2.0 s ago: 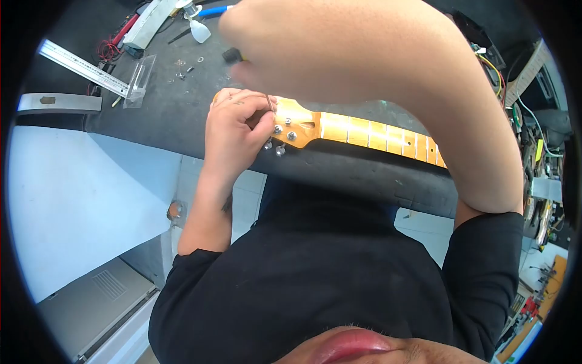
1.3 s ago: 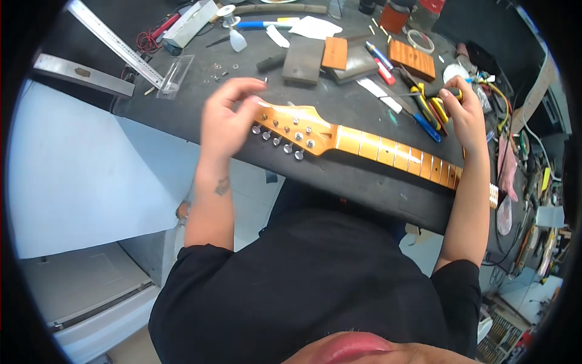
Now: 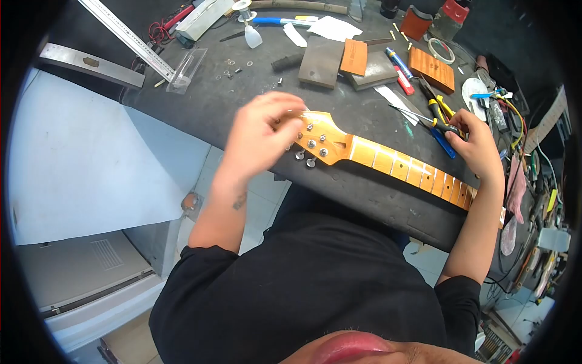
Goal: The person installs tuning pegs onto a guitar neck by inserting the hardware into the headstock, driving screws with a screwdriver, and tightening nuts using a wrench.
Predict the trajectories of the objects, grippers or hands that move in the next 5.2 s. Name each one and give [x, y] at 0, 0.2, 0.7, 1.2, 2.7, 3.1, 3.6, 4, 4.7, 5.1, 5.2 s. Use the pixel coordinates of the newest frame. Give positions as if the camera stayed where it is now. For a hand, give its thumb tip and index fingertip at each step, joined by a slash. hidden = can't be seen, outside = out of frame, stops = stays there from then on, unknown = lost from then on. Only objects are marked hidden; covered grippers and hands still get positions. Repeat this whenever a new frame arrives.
black and yellow screwdriver: [435, 123] [432, 126] [422, 135] stops
small metal washer: [249, 64] [249, 64] [272, 96] [299, 136] stops
small metal washer: [230, 62] [230, 62] [230, 62] [230, 62] hidden hidden [286, 127] stops
left hand: [291, 118]/[298, 105] [230, 79]/[229, 68] [251, 62]/[253, 57] [292, 129]/[287, 115] [216, 76]/[214, 71] [226, 78]/[224, 76] [280, 131]/[285, 124] [230, 81]/[228, 74] [232, 60]/[227, 57] [229, 64]/[225, 61] [229, 64]/[225, 60]

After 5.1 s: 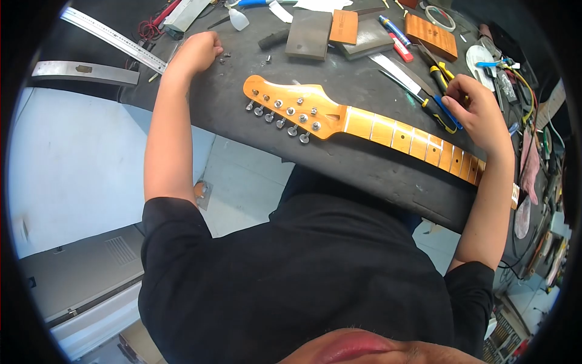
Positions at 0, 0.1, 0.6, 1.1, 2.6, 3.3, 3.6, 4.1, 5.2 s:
chrome tuner bushing nut: [221, 61] [221, 61] [221, 61] [221, 61] [221, 61] [235, 75] [243, 83] [255, 92] hidden
chrome tuner bushing nut: [227, 55] [227, 55] [227, 55] [227, 55] [227, 55] [227, 55] [227, 55] [227, 55] [265, 96]
left hand: [218, 49]/[214, 47] [219, 49]/[214, 46] [230, 83]/[228, 80] [260, 94]/[262, 84] [251, 89]/[254, 83] [217, 60]/[218, 56] [237, 84]/[243, 77] [251, 90]/[258, 72] [256, 94]/[259, 88]

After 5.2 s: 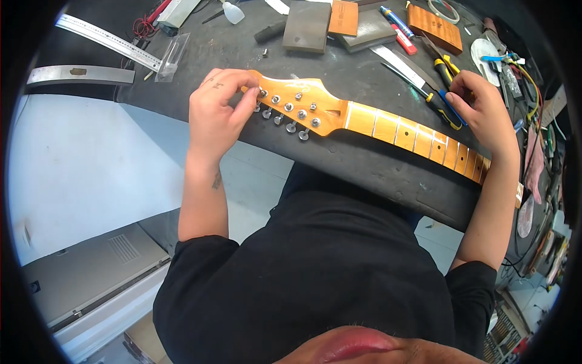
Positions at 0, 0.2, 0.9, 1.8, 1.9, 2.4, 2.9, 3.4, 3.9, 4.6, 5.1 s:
flat gray sanding block: [306, 26] [306, 26] [306, 26] [306, 26] [306, 26] [306, 26] outside outside [292, 5] stops
chrome tuner bushing nut: [266, 54] [266, 54] [268, 54] [275, 98] [275, 99] [274, 99] [274, 99] [274, 99] [274, 99] hidden hidden
left hand: [252, 90]/[255, 83] [257, 95]/[260, 85] [264, 54]/[265, 44] [265, 91]/[273, 89] [267, 89]/[275, 83] [274, 78]/[292, 63] [311, 35]/[317, 25] [329, 36]/[327, 27] [315, 40]/[321, 35] [282, 106]/[286, 97] [231, 60]/[232, 53]
right hand: [449, 95]/[458, 94] [449, 95]/[458, 94] [449, 96]/[458, 95] [448, 97]/[459, 96] [449, 97]/[459, 96] [450, 97]/[457, 95] [448, 99]/[458, 96] [449, 101]/[458, 98] [449, 101]/[459, 98] [448, 101]/[457, 96] [322, 111]/[315, 96]

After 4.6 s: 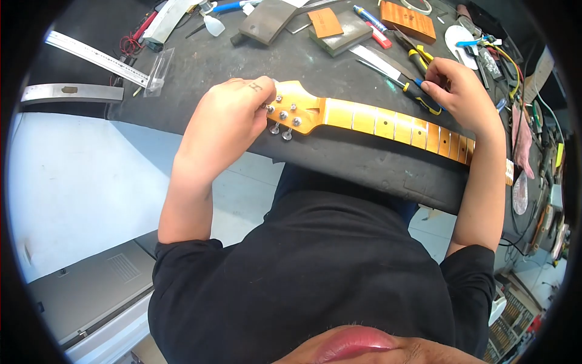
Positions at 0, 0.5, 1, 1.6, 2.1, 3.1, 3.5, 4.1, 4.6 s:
left hand: [263, 109]/[266, 99] [214, 71]/[215, 63] [225, 75]/[225, 74] [234, 102]/[232, 95] stops
right hand: [424, 88]/[433, 82] [301, 109]/[293, 96] [267, 122]/[268, 105] [279, 120]/[278, 105] [277, 121]/[274, 103] [276, 121]/[276, 105] [276, 121]/[278, 106] [272, 117]/[275, 102] [273, 117]/[277, 105]

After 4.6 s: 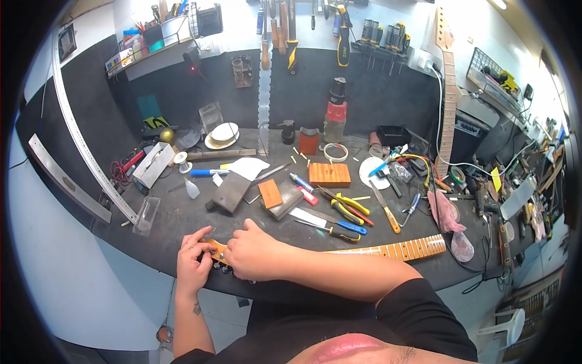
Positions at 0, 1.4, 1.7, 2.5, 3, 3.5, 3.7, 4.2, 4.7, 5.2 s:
left hand: [212, 255]/[210, 249] [210, 251]/[211, 249] [212, 249]/[211, 249] [217, 253]/[216, 253] [221, 256]/[218, 253] [221, 259]/[222, 251] [220, 257]/[221, 248] [212, 253]/[212, 248] stops
right hand: [241, 267]/[243, 259] [241, 268]/[250, 268] [243, 269]/[249, 267] [243, 270]/[247, 268] [248, 272]/[250, 270] [240, 266]/[247, 265] [240, 265]/[244, 260] [234, 264]/[236, 258] stops

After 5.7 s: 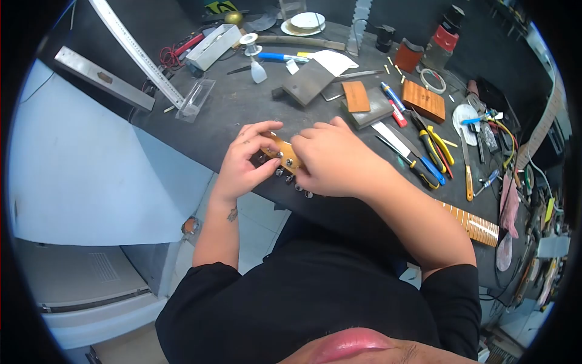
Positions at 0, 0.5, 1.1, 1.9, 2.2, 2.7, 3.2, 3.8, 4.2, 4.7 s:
right hand: [305, 169]/[306, 159] [306, 174]/[306, 164] [287, 164]/[293, 157] [289, 164]/[294, 154] [289, 163]/[293, 156] [290, 164]/[295, 158] [290, 164]/[294, 157] [293, 165]/[293, 157] stops

